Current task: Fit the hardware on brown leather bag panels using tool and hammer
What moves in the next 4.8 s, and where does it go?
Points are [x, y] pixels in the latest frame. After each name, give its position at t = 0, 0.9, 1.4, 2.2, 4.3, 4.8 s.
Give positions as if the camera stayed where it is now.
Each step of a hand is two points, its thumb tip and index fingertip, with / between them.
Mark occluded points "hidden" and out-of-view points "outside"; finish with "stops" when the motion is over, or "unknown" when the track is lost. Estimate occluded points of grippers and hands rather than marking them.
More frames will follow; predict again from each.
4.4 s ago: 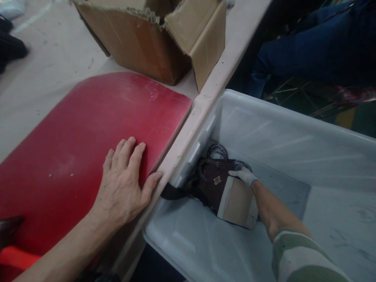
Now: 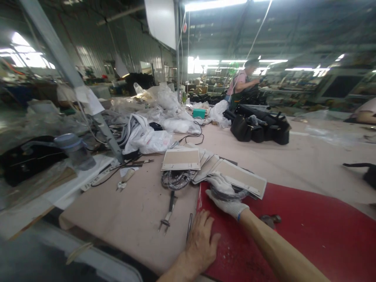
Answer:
stack of bag panels with wrapped handles: [197, 164] [188, 165] stops
brown leather bag panel with handle and clasp: hidden hidden [244, 173] [231, 167] [227, 236] [226, 235]
brown leather bag panel with handle and clasp: [241, 179] [241, 179] [242, 179] [228, 173] stops
flat dark metal strip: [172, 201] [172, 201] [172, 201] [172, 201] [173, 207] [173, 228]
left hand: [216, 237]/[215, 219] [213, 219]/[212, 207] [212, 217]/[213, 208] [214, 218]/[214, 209] [169, 206]/[165, 209] [168, 217]/[160, 220]

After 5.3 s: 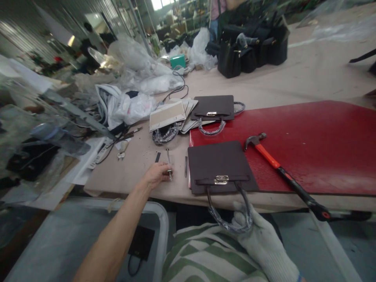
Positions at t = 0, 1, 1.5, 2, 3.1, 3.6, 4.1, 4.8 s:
brown leather bag panel with handle and clasp: [220, 166] [228, 167] [228, 165] [235, 170] [228, 174] hidden hidden [227, 172]
metal pronged punch tool: [169, 163] [191, 162] [189, 165] [192, 168] [187, 171] stops
left hand: [176, 167]/[172, 169] [201, 169]/[199, 168] [201, 170]/[199, 168] [205, 175]/[203, 173] [200, 176]/[197, 175] [197, 179]/[198, 177] [198, 181]/[198, 179] [201, 179]/[199, 178]
right hand: [245, 206]/[239, 206] [300, 200]/[299, 198] [223, 187]/[213, 188] [216, 186]/[214, 179] [211, 189]/[210, 202] unknown

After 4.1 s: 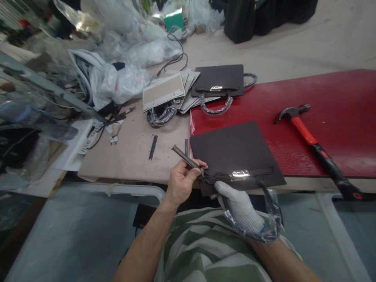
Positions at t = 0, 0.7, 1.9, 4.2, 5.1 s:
claw hammer with orange and black handle: [313, 143] [313, 143] [313, 143] [323, 142] [310, 155]
brown leather bag panel with handle and clasp: hidden [233, 157] [233, 142] [230, 143] [233, 143]
metal pronged punch tool: [189, 160] [191, 158] [201, 147] [211, 151] [207, 164]
left hand: [202, 167]/[200, 165] [205, 165]/[202, 163] [206, 156]/[209, 151] [211, 159]/[214, 158] [210, 163]/[213, 159]

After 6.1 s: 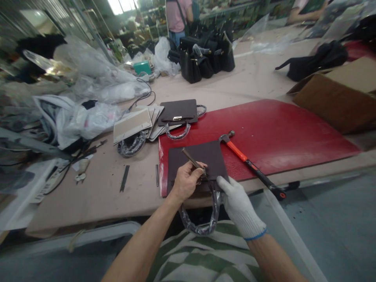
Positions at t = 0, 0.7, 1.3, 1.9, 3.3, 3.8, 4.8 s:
brown leather bag panel with handle and clasp: [195, 159] [199, 155] [187, 164] [177, 171] [176, 175] [175, 167] [174, 168]
metal pronged punch tool: [194, 161] [195, 153] [183, 158] [173, 164] [179, 167] [185, 160] [195, 167]
left hand: [205, 168]/[206, 167] [206, 160]/[205, 161] [194, 165]/[194, 165] [185, 171]/[187, 170] [188, 176]/[191, 174] [190, 169]/[194, 166] [196, 174]/[199, 169]

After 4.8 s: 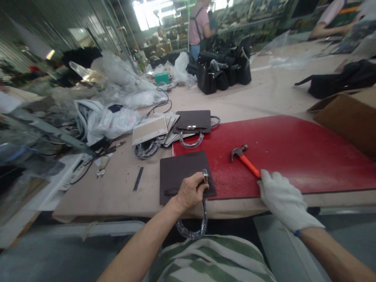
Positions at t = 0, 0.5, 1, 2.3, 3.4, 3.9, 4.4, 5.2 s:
claw hammer with orange and black handle: [258, 174] [298, 164] hidden [254, 177] stops
brown leather bag panel with handle and clasp: [185, 175] [185, 175] [185, 175] [186, 176] [185, 175] [185, 176] [196, 173] [196, 173]
metal pronged punch tool: [206, 177] [207, 175] [207, 177] [142, 172] [151, 174] stops
left hand: [206, 184]/[209, 179] [206, 184]/[209, 182] [206, 184]/[208, 183] [147, 176]/[146, 182] [160, 201]/[170, 200] [164, 199]/[170, 192] [184, 190]/[177, 176] [173, 187]/[174, 180]
right hand: [261, 179]/[265, 176] [274, 173]/[267, 176] unknown

